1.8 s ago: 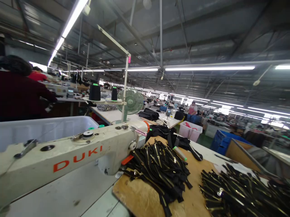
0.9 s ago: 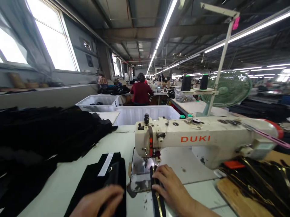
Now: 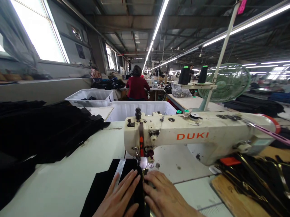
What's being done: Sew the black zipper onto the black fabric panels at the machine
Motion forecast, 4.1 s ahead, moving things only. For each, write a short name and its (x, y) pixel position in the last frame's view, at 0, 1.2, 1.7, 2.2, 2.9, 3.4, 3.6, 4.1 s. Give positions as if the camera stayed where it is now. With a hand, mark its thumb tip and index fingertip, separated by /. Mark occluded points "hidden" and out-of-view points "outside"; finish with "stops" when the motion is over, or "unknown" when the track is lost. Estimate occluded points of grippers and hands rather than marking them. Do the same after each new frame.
black zipper with gold teeth: (146, 198) (145, 192) (144, 188) (144, 187) (144, 186) (145, 196) (145, 207) (160, 194)
black fabric panel with white label: (114, 192) (114, 188) (115, 183) (114, 181) (112, 181) (113, 191) (107, 206) (102, 207)
left hand: (133, 199)/(140, 176) (133, 198)/(142, 177) (131, 190)/(141, 174) (133, 189)/(142, 171) (130, 189)/(142, 168) (135, 194)/(143, 172) outside/(146, 214) outside/(127, 203)
right hand: (145, 199)/(141, 186) (141, 184)/(140, 173) (140, 181)/(140, 170) (141, 179)/(139, 168) (143, 174)/(139, 166) (152, 178)/(141, 169) outside/(147, 198) (173, 200)/(164, 204)

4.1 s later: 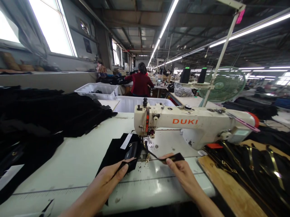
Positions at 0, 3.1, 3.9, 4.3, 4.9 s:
black zipper with gold teeth: (156, 157) (144, 155) (145, 157) (144, 156) (144, 152)
black fabric panel with white label: (119, 157) (123, 149) (122, 152) (122, 148) (122, 144)
left hand: (128, 164)/(134, 160) (140, 167)/(149, 163) (139, 181)/(149, 165) unknown
right hand: (165, 160)/(159, 164) (151, 147)/(146, 145) (147, 137)/(146, 136) (149, 153)/(143, 150) (146, 155)/(142, 153)

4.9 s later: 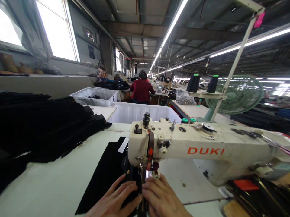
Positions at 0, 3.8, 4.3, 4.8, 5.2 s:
black zipper with gold teeth: (142, 190) hidden hidden (141, 211) (145, 208)
black fabric panel with white label: (111, 177) hidden hidden (176, 209) (178, 203)
plain black fabric panel: hidden (49, 135) (68, 161) (102, 210) (110, 204)
left hand: (132, 201)/(143, 194) (62, 126)/(57, 124) unknown

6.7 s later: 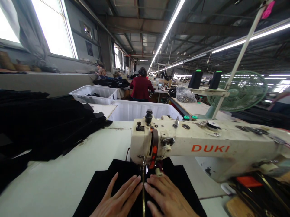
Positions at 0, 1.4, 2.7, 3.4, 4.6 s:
black zipper with gold teeth: (144, 198) (145, 195) outside outside outside
black fabric panel with white label: (176, 190) (176, 187) outside outside outside
plain black fabric panel: (111, 192) (113, 189) outside outside outside
left hand: (131, 207)/(144, 188) (133, 205)/(146, 178) outside outside outside
right hand: (147, 204)/(144, 186) (150, 192)/(144, 178) outside outside outside

